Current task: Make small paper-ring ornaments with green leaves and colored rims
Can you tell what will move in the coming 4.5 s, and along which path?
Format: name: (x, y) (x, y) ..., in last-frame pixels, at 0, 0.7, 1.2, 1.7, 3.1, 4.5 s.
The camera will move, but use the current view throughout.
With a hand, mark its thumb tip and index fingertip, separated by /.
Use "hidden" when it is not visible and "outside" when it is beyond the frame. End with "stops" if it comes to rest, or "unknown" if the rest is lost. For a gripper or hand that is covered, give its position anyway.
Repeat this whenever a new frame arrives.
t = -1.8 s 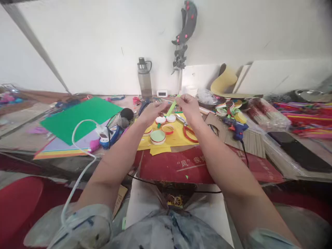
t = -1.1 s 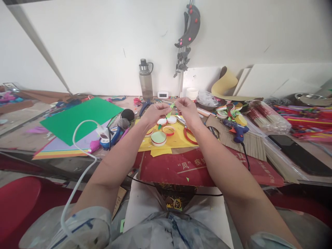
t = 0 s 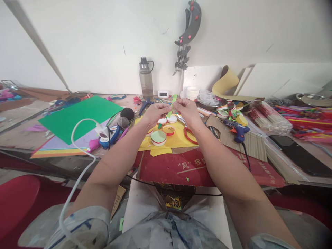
light green paper strip: (173, 102) (170, 102) (169, 109) (171, 103) (171, 110) (173, 109)
right hand: (172, 103)/(174, 107) (175, 103)/(169, 104) (173, 104)/(170, 108) (174, 107)/(174, 109) stops

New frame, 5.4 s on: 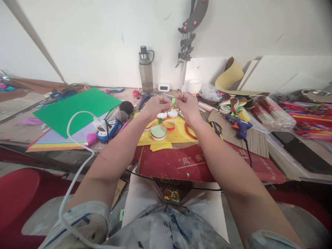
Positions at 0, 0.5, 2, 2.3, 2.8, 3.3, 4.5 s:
light green paper strip: (173, 101) (174, 100) (167, 96) (168, 97) (168, 96) (171, 95) (173, 96)
left hand: (176, 106)/(170, 106) (176, 105)/(171, 106) (169, 98)/(166, 99) (169, 97)/(167, 98) (171, 97)/(167, 99) (172, 102)/(170, 102) (174, 101)/(171, 106)
right hand: (174, 100)/(174, 99) (174, 100)/(175, 99) (171, 95)/(172, 97) (171, 98)/(171, 98) (169, 104)/(170, 97) (166, 98)/(172, 98) (171, 96)/(174, 99)

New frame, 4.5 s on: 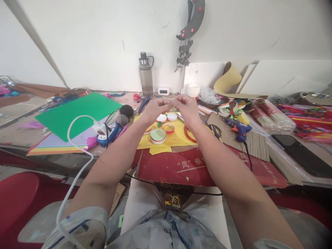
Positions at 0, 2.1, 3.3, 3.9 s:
light green paper strip: (172, 100) (164, 103) (161, 103) (159, 102)
scissors with red and yellow handles: (188, 130) hidden (196, 107) hidden
left hand: (173, 105)/(170, 109) (168, 103)/(162, 107) (163, 104)/(160, 105) (162, 101)/(157, 102)

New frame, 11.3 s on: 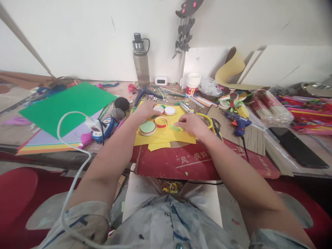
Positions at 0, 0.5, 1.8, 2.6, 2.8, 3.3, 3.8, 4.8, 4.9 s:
light green paper strip: (177, 123) (177, 118) (184, 106) (187, 103) (189, 105) (189, 104) (188, 103) (176, 120) (176, 119)
white ornament with red rim and green leaf: (159, 109) (160, 101) (173, 107) (174, 107) (175, 108) (175, 107) (174, 107) (156, 111) (156, 111)
left hand: (160, 115)/(155, 110) (162, 109)/(158, 96) (175, 119)/(175, 100) (177, 118)/(177, 99) (178, 118)/(178, 100) (178, 118)/(178, 100) (179, 113)/(177, 101) (158, 109)/(158, 106) (160, 106)/(159, 104)
right hand: (169, 124)/(179, 127) (171, 118)/(179, 121) (183, 108)/(185, 103) (183, 104)/(187, 103) (182, 105)/(184, 104) (180, 106)/(184, 102) (181, 105)/(184, 103) (176, 122)/(176, 124) (175, 120)/(177, 121)

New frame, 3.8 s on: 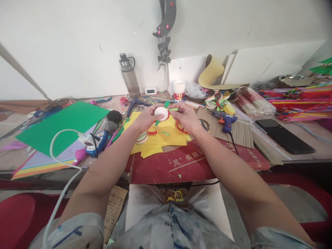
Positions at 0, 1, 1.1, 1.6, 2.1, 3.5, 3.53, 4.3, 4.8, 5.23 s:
light green paper strip: (173, 109) (166, 126) (166, 125) (166, 122) (160, 117) (162, 118) (162, 118) (164, 119) (162, 109) (162, 107)
small light green paper piece: (165, 133) (165, 133) (165, 133) (165, 133) (165, 133) (165, 132) (165, 132) hidden hidden (156, 118)
white ornament with red rim and green leaf: (161, 114) (148, 120) (148, 120) hidden hidden hidden hidden hidden hidden hidden
left hand: (166, 119)/(164, 108) (150, 118)/(149, 115) (151, 114)/(150, 113) (164, 125)/(164, 126) (161, 119)/(160, 117) (163, 119)/(162, 121) (163, 119)/(162, 121) (163, 118)/(162, 120) (162, 112)/(159, 115) (163, 112)/(160, 112)
right hand: (167, 112)/(170, 109) (167, 128)/(167, 129) (166, 126)/(167, 127) (160, 124)/(168, 123) (168, 136)/(168, 135) (169, 129)/(167, 131) (168, 129)/(166, 130) (166, 123)/(168, 126) (155, 134)/(152, 132) (159, 117)/(159, 120)

